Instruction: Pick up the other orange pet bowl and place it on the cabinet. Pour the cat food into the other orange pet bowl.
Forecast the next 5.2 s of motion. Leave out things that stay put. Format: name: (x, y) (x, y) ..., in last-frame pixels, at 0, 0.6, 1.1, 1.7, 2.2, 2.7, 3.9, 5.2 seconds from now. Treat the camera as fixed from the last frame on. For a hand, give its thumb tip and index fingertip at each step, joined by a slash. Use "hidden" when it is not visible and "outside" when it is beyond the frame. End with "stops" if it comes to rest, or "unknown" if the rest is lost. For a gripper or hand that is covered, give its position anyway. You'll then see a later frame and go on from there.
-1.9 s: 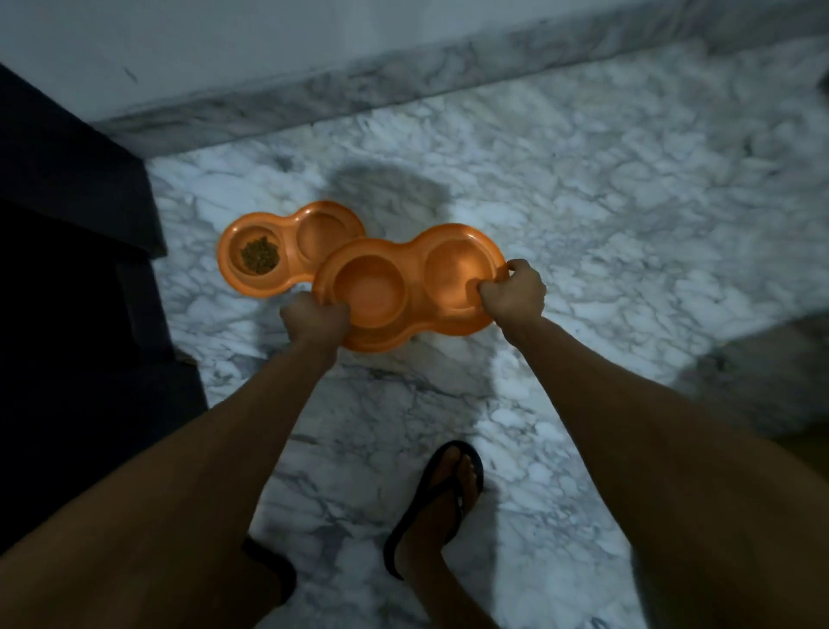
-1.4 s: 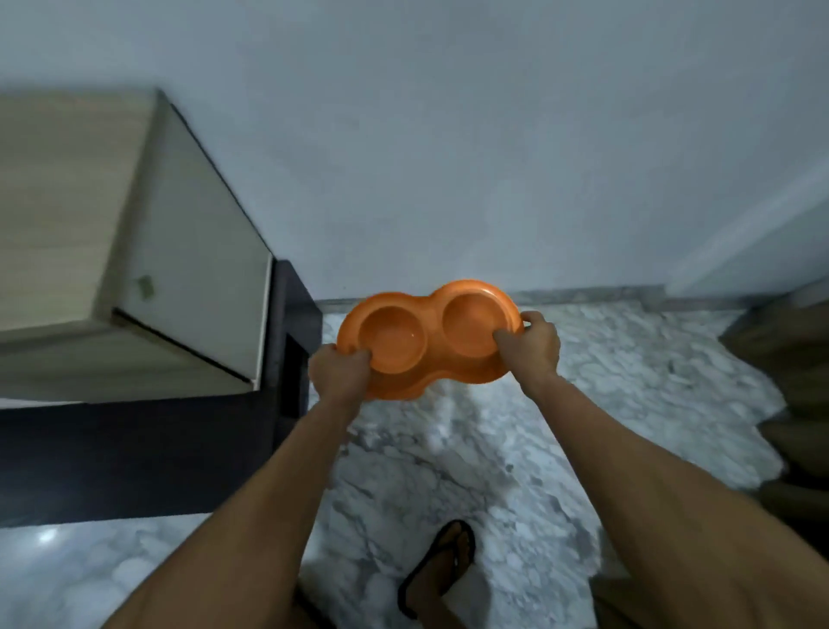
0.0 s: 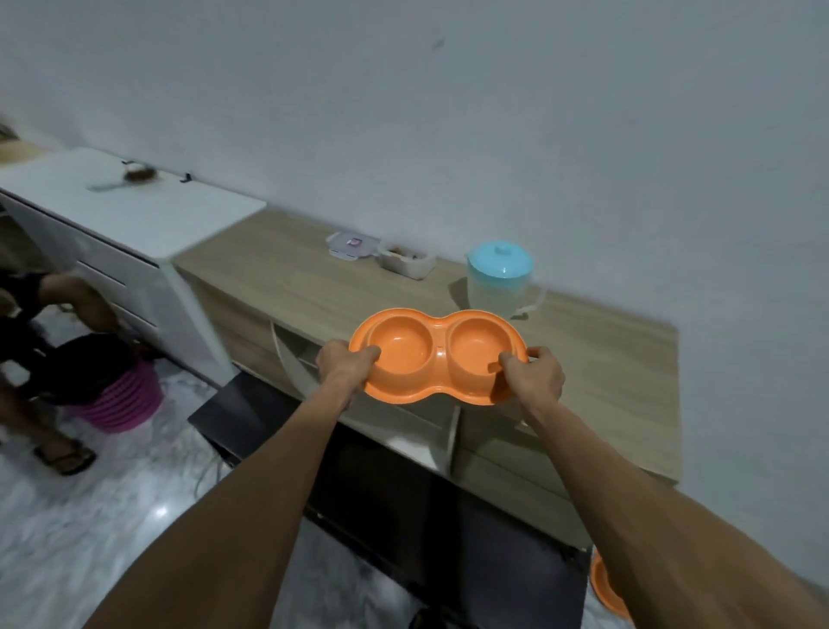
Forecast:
orange double pet bowl: (439, 355) (378, 302) (372, 303) (363, 294) (365, 296) (369, 300) (362, 310) (369, 301)
clear plastic box: (405, 261) (405, 261) (405, 261) (405, 261) (405, 260) (382, 245) (346, 258) (399, 256)
left hand: (380, 349)/(365, 354) (335, 287)/(326, 298) (339, 282)/(329, 297) (331, 289)/(333, 284) (335, 313)/(336, 277) stops
right hand: (502, 352)/(524, 351) (422, 306)/(446, 311) (414, 312)/(435, 321) (421, 259)/(424, 273) (415, 255)/(422, 265) (389, 250)/(394, 253) (345, 280)/(352, 275) (412, 255)/(421, 261)

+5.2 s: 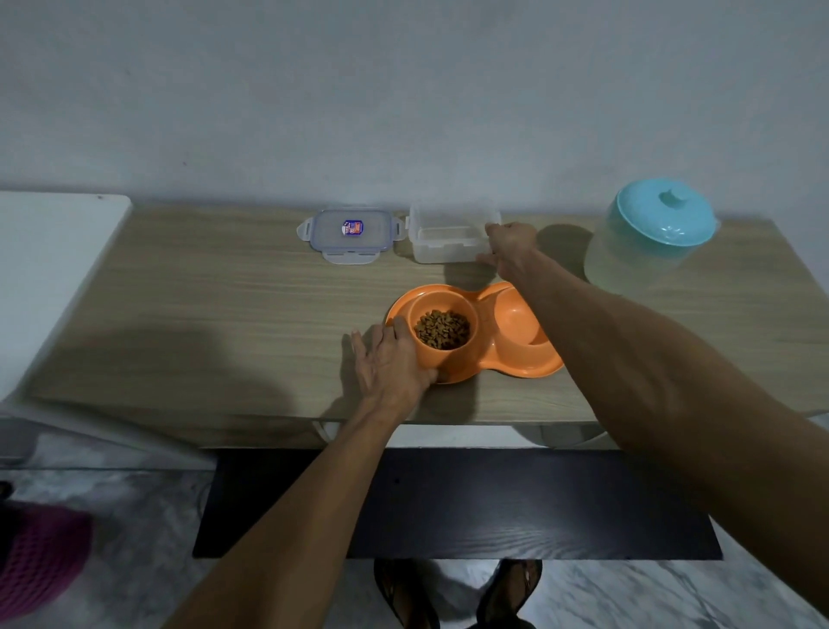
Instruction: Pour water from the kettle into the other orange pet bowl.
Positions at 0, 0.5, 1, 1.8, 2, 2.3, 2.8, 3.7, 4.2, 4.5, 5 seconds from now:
water pitcher with blue lid: (652, 235) (652, 235) (652, 235) (636, 243) (631, 253) (624, 261) (628, 276) (640, 280) (643, 278) (644, 277) (648, 271)
left hand: (442, 368)/(400, 318) (458, 371)/(406, 303) (548, 355)/(487, 292) (543, 350)/(488, 297) stops
right hand: (482, 229)/(489, 232) (558, 190)/(543, 197) (732, 182)/(711, 190) (689, 220)/(702, 230) (690, 216)/(700, 231) (685, 217)/(695, 239) (688, 227)/(688, 252) (696, 228)/(710, 254) (698, 225)/(710, 251) (698, 225)/(710, 248) (702, 220)/(722, 241)

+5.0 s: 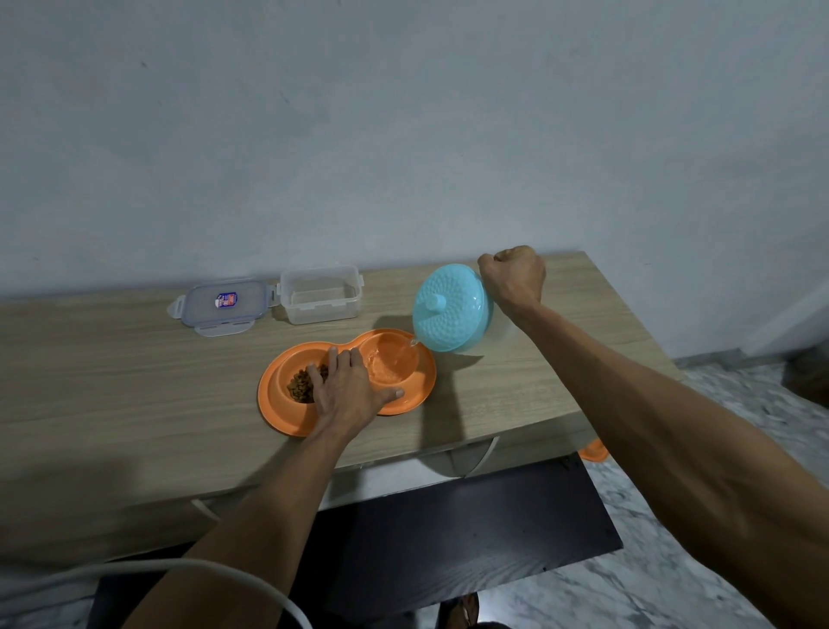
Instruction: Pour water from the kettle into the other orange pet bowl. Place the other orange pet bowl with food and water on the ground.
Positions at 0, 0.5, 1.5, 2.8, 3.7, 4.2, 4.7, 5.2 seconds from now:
orange double pet bowl: (347, 380) (347, 380) (340, 385) (350, 378) (398, 382) (526, 385) (663, 406) (720, 390)
water pitcher with blue lid: (461, 309) (463, 308) (461, 290) (434, 278) stops
left hand: (402, 386)/(353, 346) (403, 387)/(353, 347) (401, 387)/(353, 346) (365, 355)/(309, 334) (335, 391)/(316, 407) (522, 399)/(488, 402) (754, 443)/(709, 440) (816, 392)/(783, 399)
right hand: (492, 264)/(503, 279) (493, 263)/(504, 278) (490, 270)/(504, 272) (469, 315)/(465, 334) (450, 376)/(466, 392) (649, 421)/(658, 440) outside outside

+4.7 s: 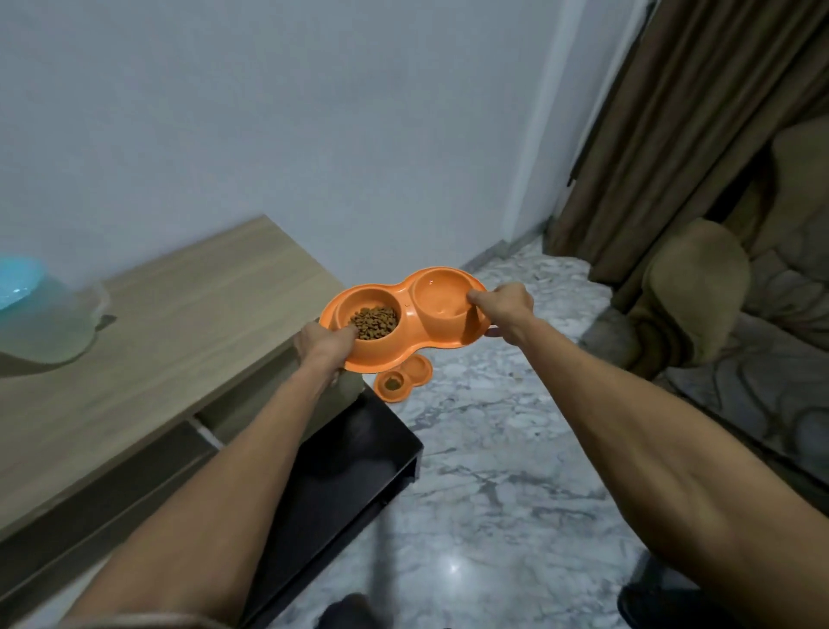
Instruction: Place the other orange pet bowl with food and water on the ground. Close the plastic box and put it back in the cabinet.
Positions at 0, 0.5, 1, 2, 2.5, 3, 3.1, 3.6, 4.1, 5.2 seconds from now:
orange double pet bowl: (405, 318) (454, 283) (453, 277) (436, 362) (435, 370) (438, 369) (439, 374) (439, 374) (439, 374) hidden
left hand: (357, 326)/(340, 339) (434, 260)/(420, 276) (450, 234)/(436, 253) (448, 336)/(441, 345) unknown
right hand: (465, 296)/(482, 305) (521, 240)/(532, 248) (515, 218)/(523, 220) (478, 314)/(481, 314) (473, 330)/(475, 331) (475, 324)/(478, 326) (475, 320)/(478, 323) (473, 270)/(473, 277) (438, 262)/(453, 261) (10, 382)/(16, 393)

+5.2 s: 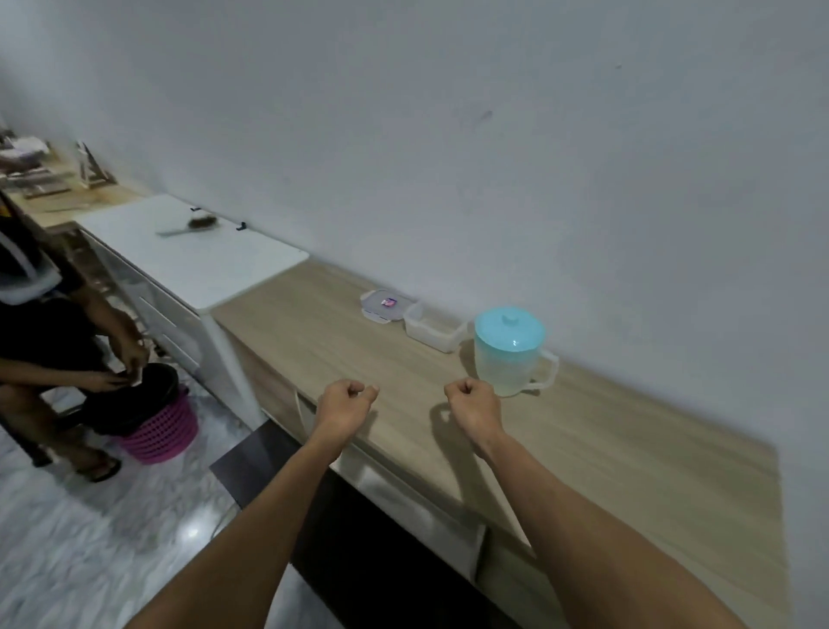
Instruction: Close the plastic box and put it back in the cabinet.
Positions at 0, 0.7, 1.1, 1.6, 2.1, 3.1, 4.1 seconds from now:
plastic box lid with label: (387, 306) (387, 306) (385, 301) (371, 293) (434, 301) (435, 313) (435, 317)
left hand: (377, 385)/(373, 398) (355, 293)/(346, 307) (365, 294)/(361, 304) (348, 290)/(350, 293) (408, 299)/(405, 293) (413, 310)/(411, 313) (413, 314)/(409, 318)
right hand: (448, 391)/(444, 398) (374, 310)/(372, 314) (393, 300)/(406, 301) (382, 289)/(397, 285) (450, 299)/(463, 293) (416, 329)/(445, 293) (423, 338)/(441, 294)

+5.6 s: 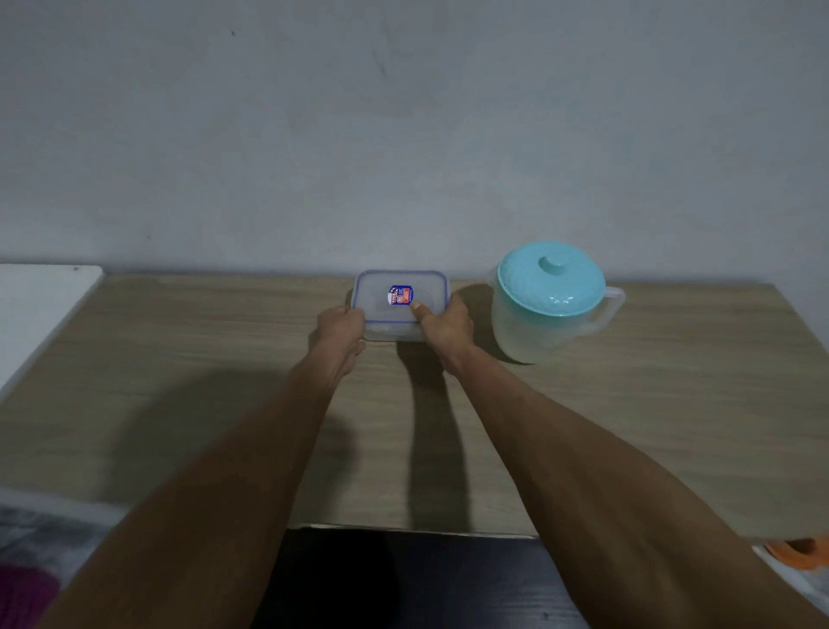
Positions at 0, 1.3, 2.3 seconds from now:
clear plastic box: (400, 314) outside (326, 484)
plastic box lid with label: (400, 297) (305, 604) (327, 463)
left hand: (359, 316)/(370, 316) (252, 624)/(258, 609) (298, 495)/(292, 480)
right hand: (411, 302)/(436, 304) (325, 621)/(345, 602) (345, 471)/(373, 450)

